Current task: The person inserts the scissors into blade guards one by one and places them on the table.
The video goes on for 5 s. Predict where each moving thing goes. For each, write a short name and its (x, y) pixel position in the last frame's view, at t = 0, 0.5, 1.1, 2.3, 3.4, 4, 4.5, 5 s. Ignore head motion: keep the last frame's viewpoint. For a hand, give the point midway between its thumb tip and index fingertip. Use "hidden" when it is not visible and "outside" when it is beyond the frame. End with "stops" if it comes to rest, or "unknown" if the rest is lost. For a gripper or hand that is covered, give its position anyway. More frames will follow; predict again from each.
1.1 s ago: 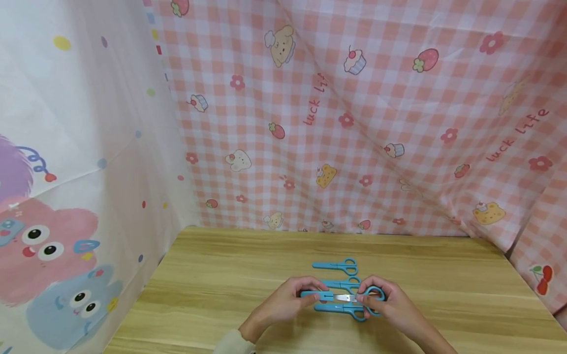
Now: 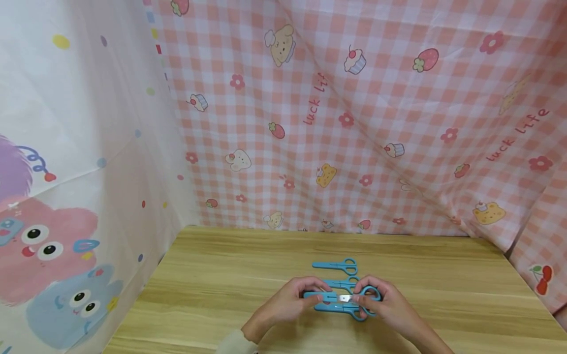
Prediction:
right hand: (349, 291) (346, 292) (345, 291) (345, 288) stops

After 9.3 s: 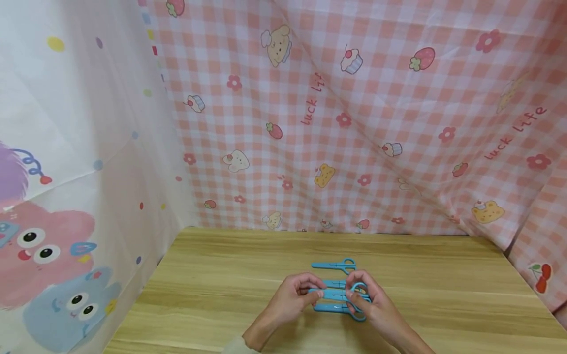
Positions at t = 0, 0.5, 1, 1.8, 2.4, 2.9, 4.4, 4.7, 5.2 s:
blue-handled scissors: (350, 296) (349, 297) (349, 297) (350, 298) (352, 304) (352, 308) (351, 324) stops
blue blade guard: (326, 294) (326, 295) (326, 295) (327, 295) (330, 303) (331, 307) (330, 322) stops
left hand: (322, 286) (322, 287) (321, 288) (321, 286) (321, 293) (321, 296) (319, 308) (317, 311) (318, 313)
right hand: (341, 282) (340, 285) (342, 286) (344, 286) (348, 288) (351, 293) (351, 310) stops

